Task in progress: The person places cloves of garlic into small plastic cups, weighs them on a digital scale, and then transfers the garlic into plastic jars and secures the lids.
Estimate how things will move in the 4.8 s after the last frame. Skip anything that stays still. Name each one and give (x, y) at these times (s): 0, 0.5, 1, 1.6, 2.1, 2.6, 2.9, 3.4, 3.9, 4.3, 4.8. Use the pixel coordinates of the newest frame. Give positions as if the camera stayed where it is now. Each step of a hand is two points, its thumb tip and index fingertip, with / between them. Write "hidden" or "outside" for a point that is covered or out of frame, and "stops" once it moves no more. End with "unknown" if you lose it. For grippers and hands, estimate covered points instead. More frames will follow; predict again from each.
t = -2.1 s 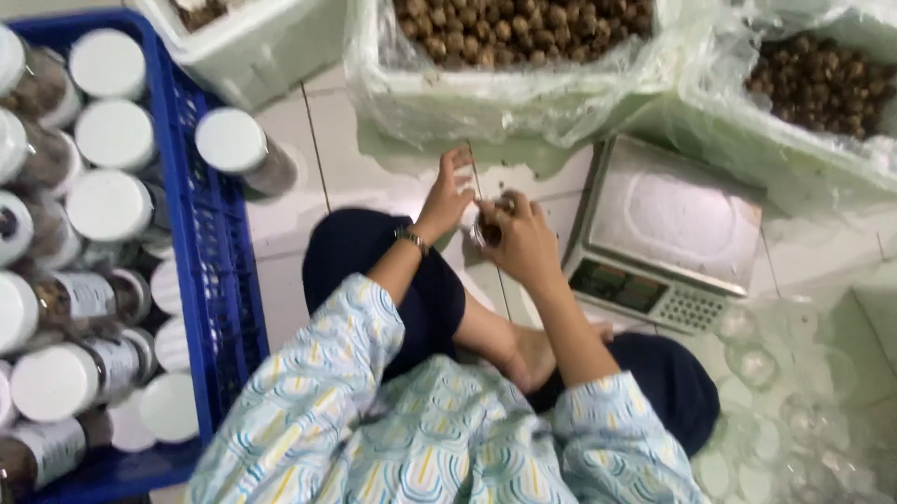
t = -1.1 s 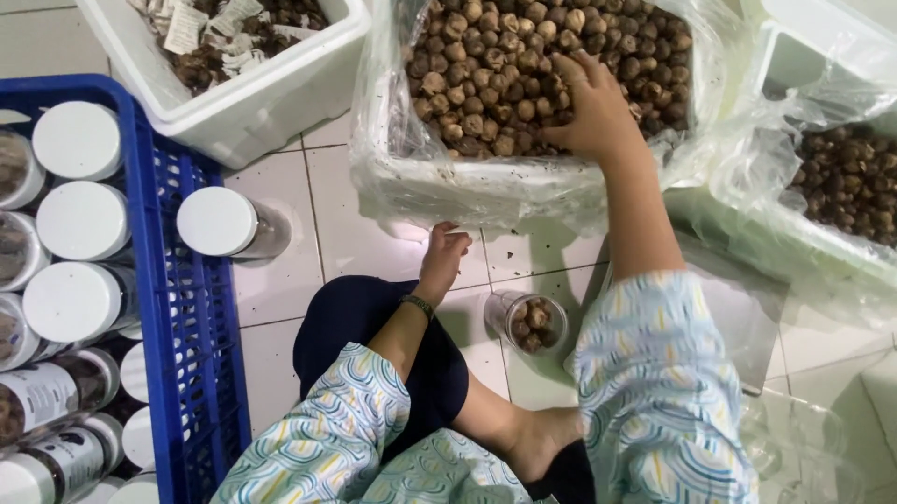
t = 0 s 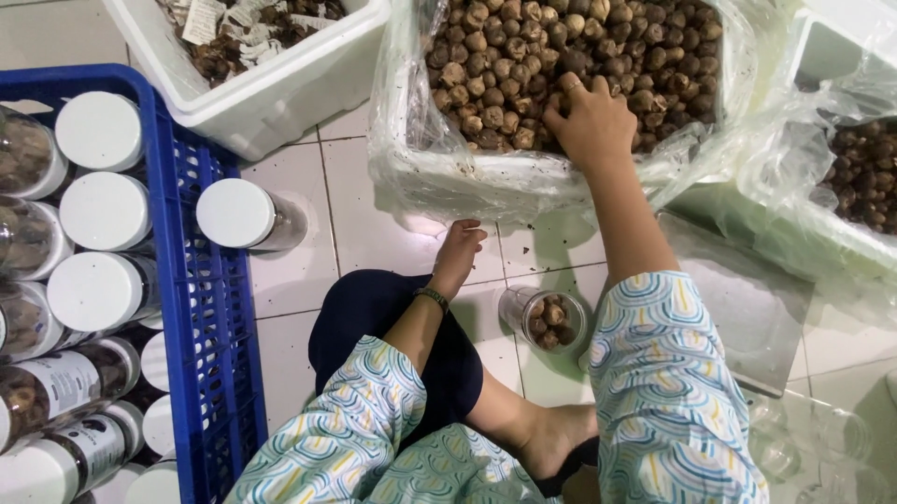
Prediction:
clear plastic jar with label: (542, 316) (542, 316) (542, 316) (542, 316) (552, 325) (552, 330) (540, 316) (529, 317) (540, 314) (549, 300) (548, 279)
handful of brown garlic bulbs: (577, 98) (578, 94) (645, 102) (550, 285) (557, 301) (559, 303) hidden hidden hidden hidden (556, 285)
left hand: (481, 231)/(480, 224) (481, 232)/(480, 226) (483, 235)/(480, 230) (525, 259)/(534, 240) (546, 262)/(564, 243) (547, 281)/(564, 248) (543, 275)/(557, 240) (523, 267)/(534, 231) (563, 318)/(577, 282) (560, 293)/(564, 275) (543, 287)/(572, 237)
right hand: (544, 103)/(566, 78) (555, 106)/(573, 90) (652, 57)/(645, 66) (535, 267)/(546, 252) (560, 293)/(562, 261) (553, 296)/(566, 264) (537, 289)/(553, 250) (503, 297)/(529, 257) (618, 291)/(613, 258) (554, 284)/(557, 243) (559, 282)/(568, 244)

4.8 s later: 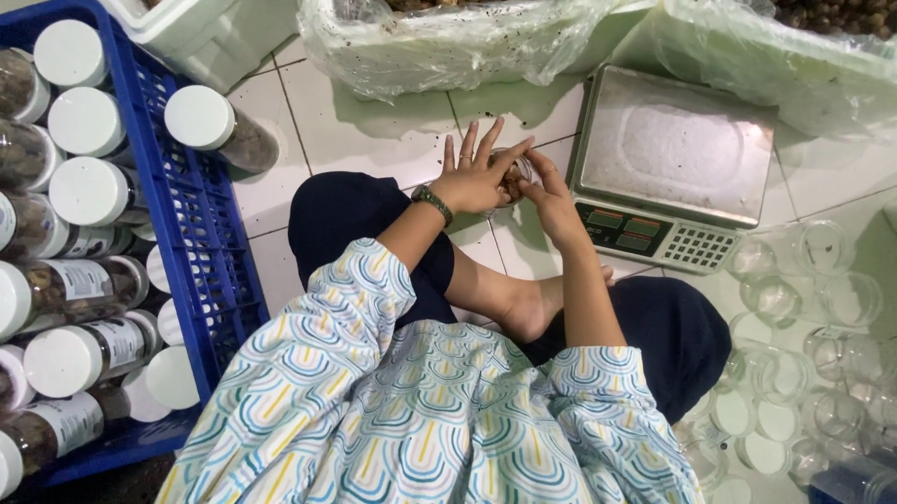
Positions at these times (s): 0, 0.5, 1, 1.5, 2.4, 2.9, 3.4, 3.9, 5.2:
clear plastic jar with label: (510, 179) (488, 189) (474, 190) (468, 181) (468, 181) (468, 181) (475, 181) (475, 178) (484, 168)
handful of brown garlic bulbs: (514, 179) (500, 178) (485, 176) (470, 175) (470, 175) (470, 175) hidden hidden hidden
small handful of brown garlic bulbs: hidden hidden hidden hidden outside (508, 83) (500, 159) (484, 173) (487, 160)
left hand: (513, 195)/(531, 139) (418, 165)/(400, 134) (420, 162)/(404, 139) (418, 157)/(405, 137) (422, 157)/(417, 143) (429, 154)/(430, 139) (475, 174)/(481, 159) (478, 163)/(477, 148) (490, 168)/(493, 130)
right hand: (523, 183)/(526, 145) (469, 179)/(474, 153) (456, 187)/(457, 158) (478, 90)/(486, 59) outside (510, 49)/(509, 66) (504, 144)/(493, 142) (495, 171)/(483, 162) (504, 160)/(500, 141)

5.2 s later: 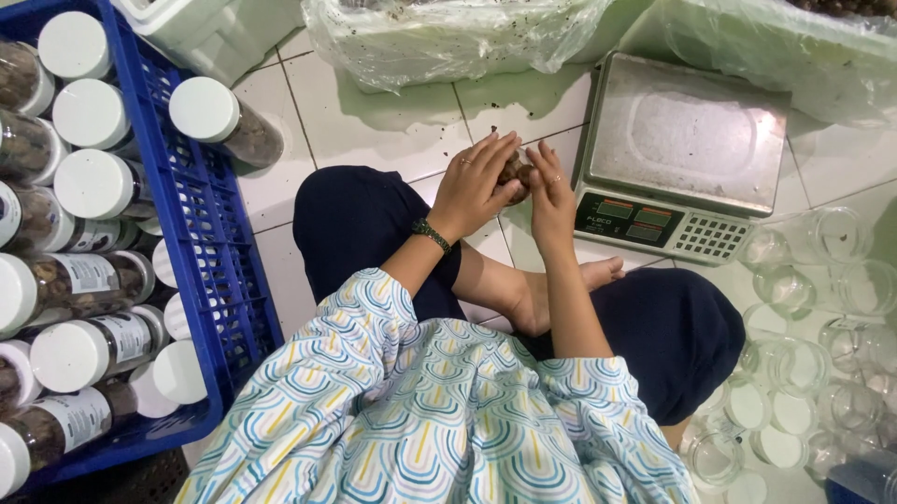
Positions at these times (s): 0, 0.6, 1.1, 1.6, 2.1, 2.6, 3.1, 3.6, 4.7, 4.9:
clear plastic jar with label: (512, 179) (512, 172) (513, 174) (509, 166) (520, 172) (508, 160) (503, 154) (501, 158) (509, 176) (512, 177)
brown garlic bulb: hidden hidden hidden hidden hidden outside (529, 35) (508, 142) (523, 157) (518, 164)
left hand: (519, 180)/(522, 141) (527, 186)/(522, 136) (524, 185)/(522, 136) (506, 183)/(507, 177) (523, 165)/(533, 128) (504, 174)/(513, 145) (504, 171)/(502, 146) (502, 173)/(497, 149) (521, 189)/(508, 149) (529, 187)/(513, 132)
right hand: (532, 170)/(527, 152) (521, 181)/(526, 146) (538, 173)/(539, 139) (515, 182)/(521, 151) (527, 172)/(520, 140) outside outside (509, 147)/(514, 135) (530, 158)/(523, 149) (526, 159)/(505, 149)

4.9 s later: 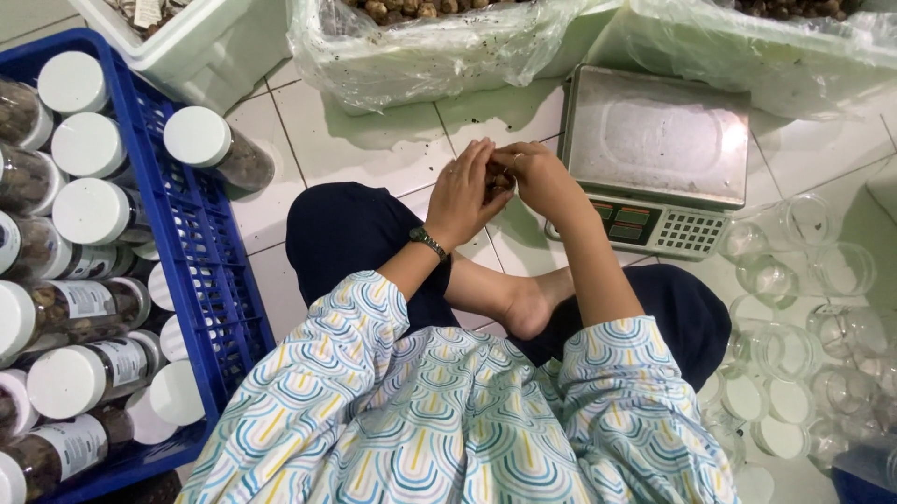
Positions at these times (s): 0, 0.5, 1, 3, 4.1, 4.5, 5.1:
clear plastic jar with label: (495, 183) (496, 178) (492, 199) (507, 164) (480, 166) (486, 142) (526, 139)
white jar lid: (751, 486) (751, 486) (751, 486) hidden (491, 143) (517, 114) (584, 110)
left hand: (513, 192)/(494, 143) (511, 192)/(492, 139) (516, 201)/(518, 176) (520, 145)/(529, 109) (498, 183)/(483, 137) (466, 150)/(465, 135) (472, 125)/(495, 138)
right hand: (507, 166)/(487, 158) (510, 169)/(498, 168) (623, 192)/(610, 174) outside (468, 163)/(463, 132) (503, 128)/(506, 84) (569, 152)/(571, 81)

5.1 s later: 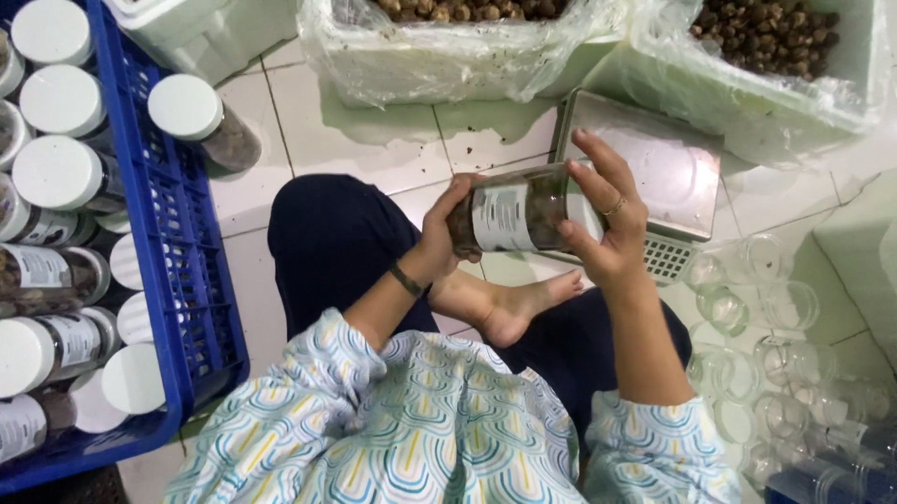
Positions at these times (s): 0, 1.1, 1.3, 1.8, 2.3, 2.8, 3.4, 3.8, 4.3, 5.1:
clear plastic jar with label: (521, 213) (519, 229) (518, 213) (524, 232) (526, 229) (537, 209) (657, 155) (656, 156) (659, 166) (659, 166)
white jar lid: (584, 207) (592, 224) (596, 208) (593, 227) (591, 227) (595, 183) (686, 122) (685, 125) (687, 151) hidden
left hand: (464, 177)/(484, 189) (463, 184)/(484, 202) (455, 211)/(477, 194) (476, 191)/(486, 215) (471, 185)/(479, 214) (479, 203)/(479, 185) (308, 170)/(284, 151) (292, 180)/(263, 161) stops
right hand: (560, 227)/(569, 160) (594, 256)/(566, 189) (617, 184)/(573, 154) (604, 227)/(566, 178) (557, 273)/(571, 189) (568, 189)/(602, 157) (647, 130)/(715, 103) (648, 131)/(708, 113) unknown

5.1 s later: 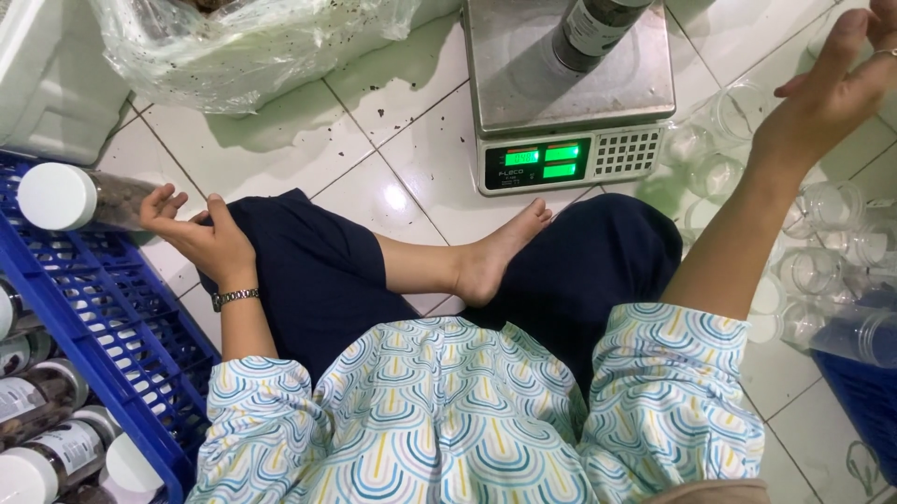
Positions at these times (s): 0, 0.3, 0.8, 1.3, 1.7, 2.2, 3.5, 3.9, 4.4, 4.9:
clear plastic jar with label: (596, 25) (596, 25) (597, 1) (459, 168) (438, 198) (487, 198) (447, 176) stops
white jar lid: hidden hidden outside (500, 149) (483, 181) (535, 184) (456, 167) stops
left hand: (210, 202)/(167, 194) (211, 202)/(167, 194) (223, 192)/(180, 181) (390, 157)/(441, 169) (383, 172)/(418, 198) (442, 193)/(448, 166) (480, 200)/(448, 137) (478, 200)/(447, 137) (475, 193)/(444, 136) (477, 185)/(443, 127)
right hand: (863, 22)/outside outside outside (468, 198)/(484, 74) (459, 206)/(456, 134) (491, 216)/(526, 130) (435, 199)/(447, 129) (438, 198)/(444, 131) (428, 194)/(443, 130) (422, 180)/(457, 118)

